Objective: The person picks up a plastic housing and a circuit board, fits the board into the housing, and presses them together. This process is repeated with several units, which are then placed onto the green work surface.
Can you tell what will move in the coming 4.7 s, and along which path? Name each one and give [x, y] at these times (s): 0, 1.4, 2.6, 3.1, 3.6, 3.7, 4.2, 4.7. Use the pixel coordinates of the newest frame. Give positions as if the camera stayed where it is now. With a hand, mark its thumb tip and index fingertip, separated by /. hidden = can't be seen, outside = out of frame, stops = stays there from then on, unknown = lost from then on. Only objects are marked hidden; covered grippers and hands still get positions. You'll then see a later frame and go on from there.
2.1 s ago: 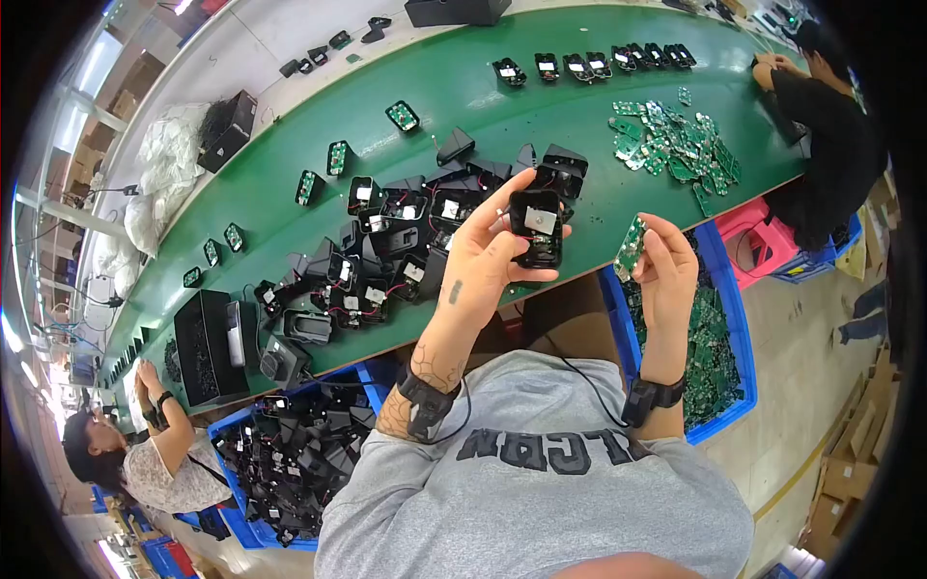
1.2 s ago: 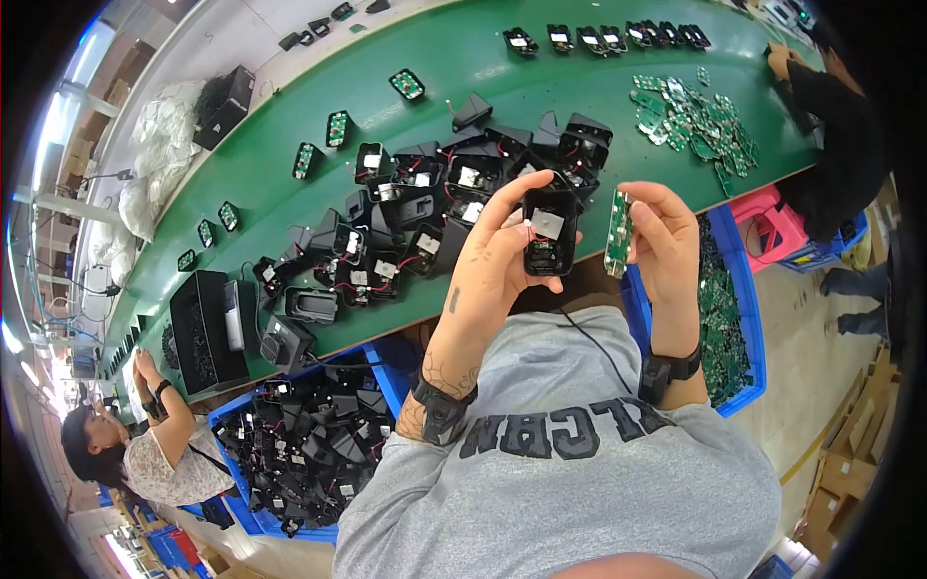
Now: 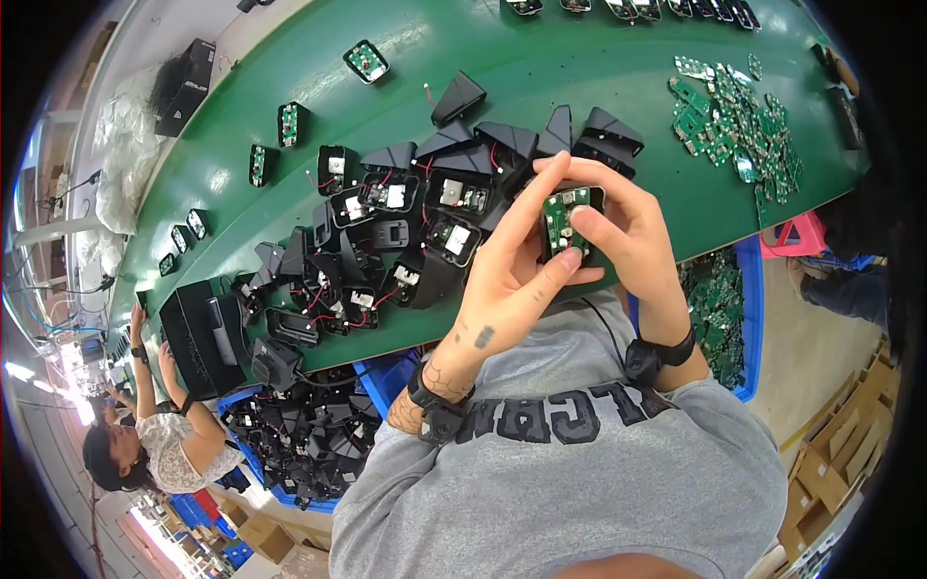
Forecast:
black plastic housing: [571, 224] [531, 215] [513, 216] [473, 233] [478, 257] [475, 250] stops
green circuit board: [568, 223] [528, 213] [514, 215] [489, 243] [497, 259] [491, 253] hidden hidden
left hand: [582, 255]/[543, 154] [517, 239]/[503, 159] [546, 261]/[506, 176] [488, 256]/[447, 211] [495, 274]/[473, 215] [491, 270]/[468, 215] [499, 268]/[471, 214] [510, 267]/[469, 211]
right hand: [573, 219]/[553, 167] [533, 213]/[517, 160] [533, 225]/[525, 222] [522, 245]/[524, 242] [524, 263]/[523, 257] [521, 265]/[520, 258] [517, 259]/[520, 239] [513, 254]/[525, 242]

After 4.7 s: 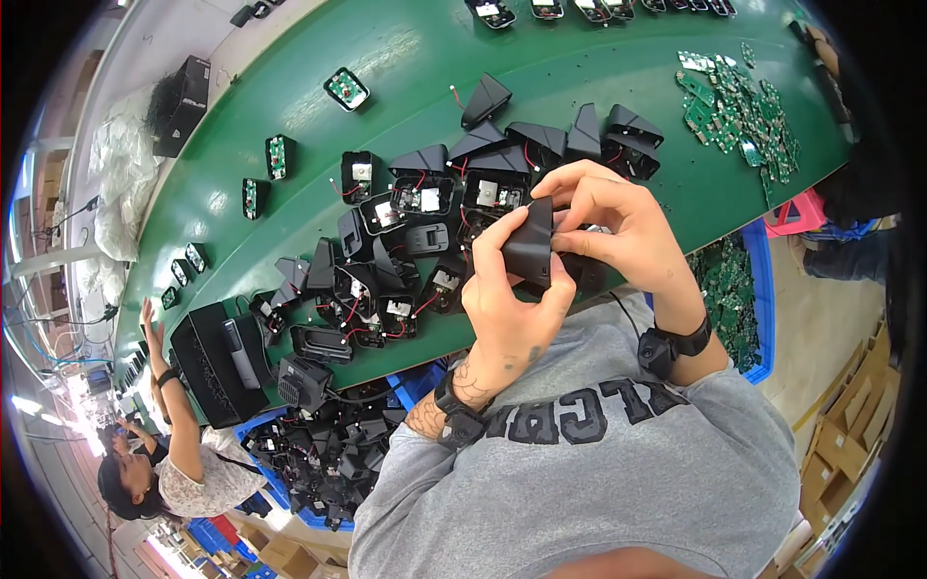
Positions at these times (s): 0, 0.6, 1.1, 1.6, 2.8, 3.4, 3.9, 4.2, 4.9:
black plastic housing: [530, 243] [472, 230] [536, 234] [551, 255] [586, 348] [606, 255] [400, 66] [397, 65] [382, 58]
green circuit board: hidden [473, 228] [536, 234] [562, 254] [612, 341] [609, 250] [400, 65] [397, 64] [381, 57]
black plastic housing: [491, 12] [491, 12] [491, 12] [491, 12] [491, 12] [491, 12] [491, 12] outside [587, 133]
green circuit board: hidden hidden hidden hidden hidden hidden hidden [694, 107] [671, 172]
left hand: [558, 260]/[518, 207] [470, 239]/[467, 193] [522, 238]/[529, 197] [555, 276]/[540, 212] [601, 327]/[568, 272] [582, 245]/[556, 193] [391, 66]/[382, 52] [436, 29]/[415, 29] [596, 157]/[561, 104]
right hand: [561, 247]/[573, 235] [658, 228]/[662, 223] [677, 210]/[655, 192] [559, 276]/[548, 218] [601, 303]/[607, 285] [651, 286]/[639, 267] [693, 101]/[698, 88] [702, 105]/[697, 87] [678, 140]/[673, 139]

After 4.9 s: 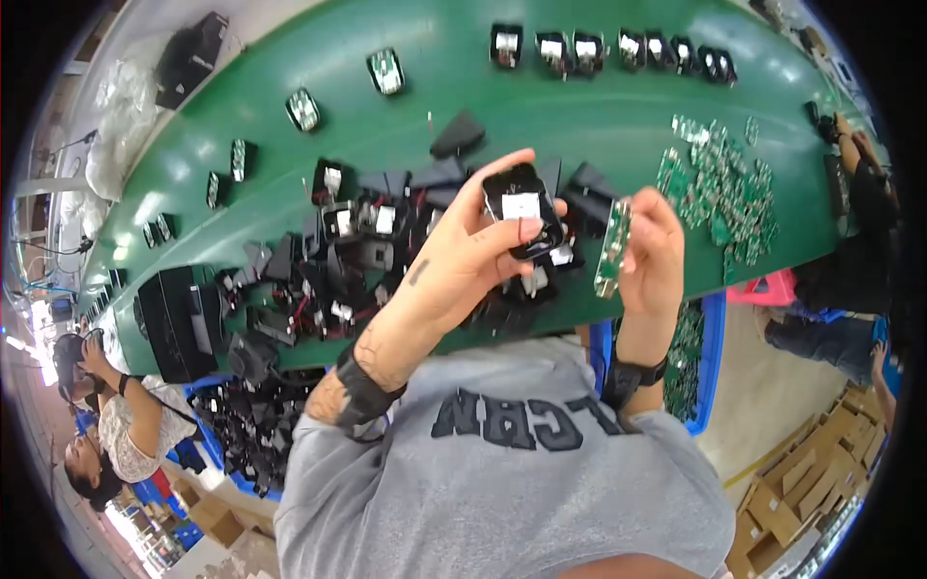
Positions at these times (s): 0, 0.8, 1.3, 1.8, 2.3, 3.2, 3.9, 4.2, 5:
black plastic housing: [521, 210] [504, 275] [501, 284] [499, 274] [478, 252] [497, 269] [509, 275] [514, 284] [539, 232]
green circuit board: [613, 248] [506, 277] [499, 284] [499, 274] [486, 257] [504, 273] [511, 280] [514, 283] [541, 230]
left hand: [534, 226]/[524, 163] [521, 305]/[512, 216] [509, 313]/[483, 208] [511, 308]/[508, 215] [509, 273]/[491, 214] [504, 286]/[510, 233] [507, 289]/[521, 238] [503, 278]/[533, 255] [502, 224]/[502, 182]
right hand: [628, 220]/[625, 216] [537, 257]/[541, 245] [504, 293]/[502, 241] [501, 285]/[501, 240] [505, 277]/[517, 253] [530, 286]/[539, 284] [528, 290]/[546, 263] [537, 315]/[533, 301] [542, 282]/[534, 256]

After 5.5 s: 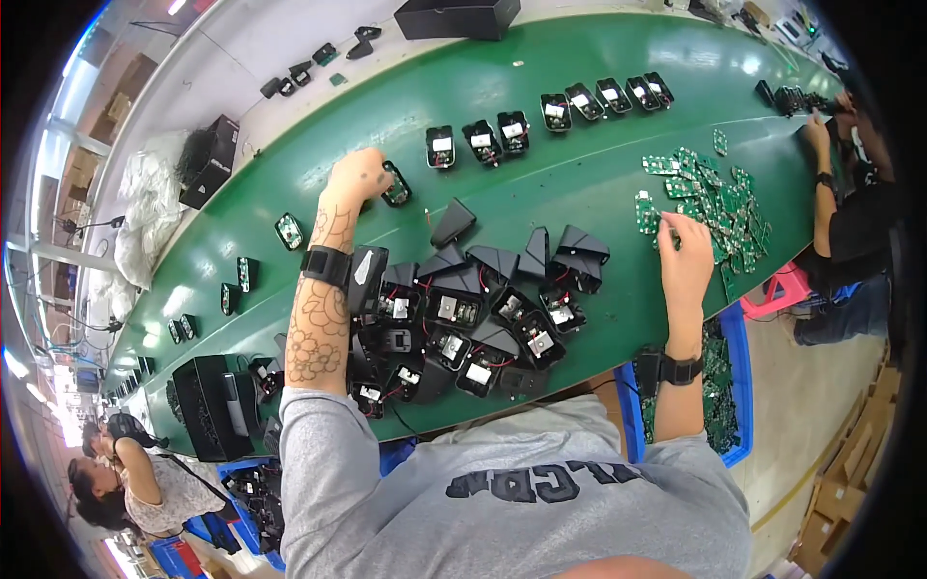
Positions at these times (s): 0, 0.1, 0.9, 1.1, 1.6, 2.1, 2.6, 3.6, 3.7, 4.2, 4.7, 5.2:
black plastic housing: [392, 184] [369, 199] stops
green circuit board: [392, 184] [367, 201] stops
black plastic housing: [440, 148] [440, 148] [399, 205] [471, 305] [496, 308] [526, 324] [537, 343] [516, 314] [513, 313] [506, 321] stops
green circuit board: hidden hidden [587, 278] [568, 322] [539, 347] [527, 324] [532, 344] [514, 314] [511, 311] [513, 321] stops
left hand: [389, 170]/[384, 152] [401, 154]/[392, 142] [393, 197]/[402, 191] [448, 294]/[466, 261] [470, 306]/[476, 261] [525, 349]/[505, 282] [538, 366]/[528, 284] [536, 341]/[504, 285] [528, 337]/[505, 286] [508, 338]/[483, 298] [507, 335]/[491, 293] [514, 341]/[491, 301]
right hand: [660, 227]/[668, 212] [668, 225]/[674, 211] [591, 290]/[578, 239] [572, 328]/[571, 277] [551, 328]/[562, 308] [533, 316]/[539, 288] [531, 346]/[528, 291] [543, 323]/[541, 303] [541, 325]/[537, 304] [542, 334]/[536, 324] [548, 319]/[548, 316] [542, 329]/[547, 329]

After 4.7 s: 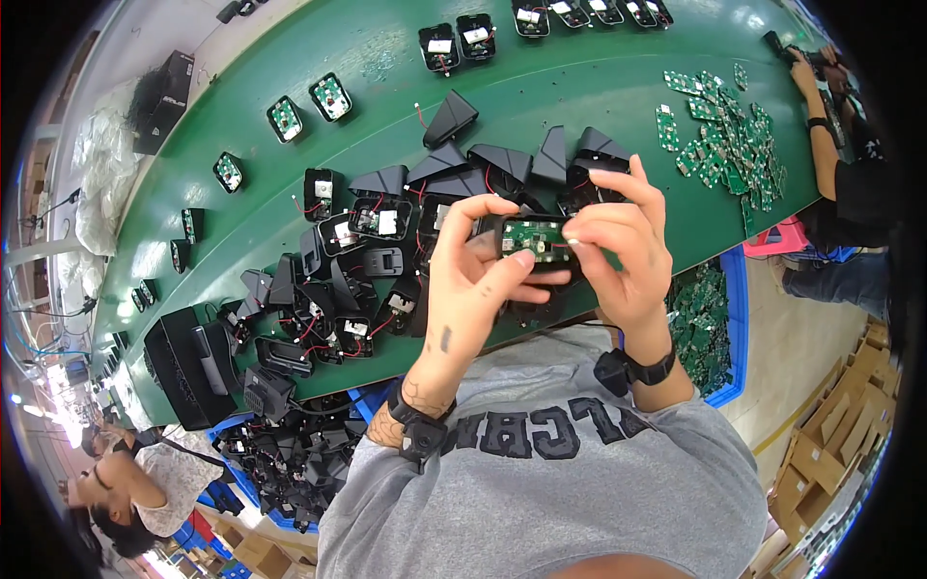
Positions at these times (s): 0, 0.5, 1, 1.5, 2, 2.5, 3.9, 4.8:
black plastic housing: [533, 242] [525, 241] [530, 241] [531, 242] [533, 238] [532, 251] [522, 237] [508, 193]
green circuit board: [536, 240] [537, 241] [547, 247] [550, 248] [553, 247] hidden [542, 236] [515, 190]
left hand: [528, 253]/[505, 202] [535, 261]/[506, 210] [542, 266]/[512, 216] [546, 266]/[516, 216] [548, 265]/[520, 217] [544, 279]/[513, 237] [533, 256]/[502, 207] [508, 199]/[483, 169]
right hand: [577, 236]/[578, 232] [571, 247]/[576, 248] [568, 256]/[576, 255] [569, 253]/[576, 253] [563, 250]/[579, 238] [554, 261]/[582, 249] [566, 247]/[575, 239] [561, 247]/[528, 203]

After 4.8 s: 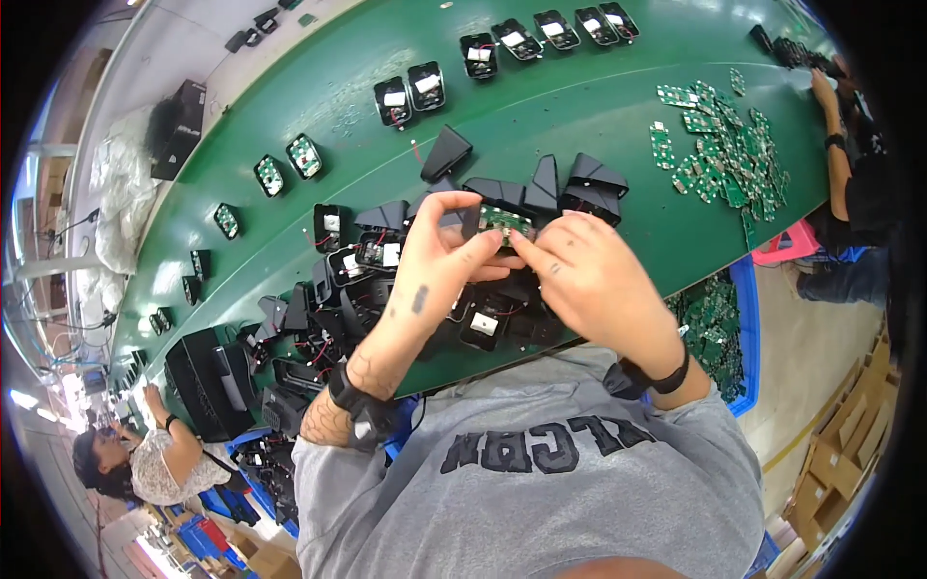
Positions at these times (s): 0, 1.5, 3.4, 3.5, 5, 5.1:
black plastic housing: [500, 226] [316, 159] stops
green circuit board: [505, 223] [316, 158] stops
black plastic housing: [392, 101] [335, 95] [525, 283] [525, 285] [502, 245] [508, 245]
green circuit board: [662, 145] [647, 159] [529, 281] [530, 281] [504, 242] [509, 242]
left hand: [497, 234]/[475, 203] [342, 87]/[342, 79] [544, 310]/[501, 216] [545, 310]/[499, 214] [514, 255]/[477, 203] [518, 255]/[484, 205]
right hand: [550, 277]/[516, 237] [653, 170]/[656, 144] [541, 260]/[524, 233] [544, 260]/[523, 234] [543, 294]/[547, 262] [529, 297]/[535, 267]

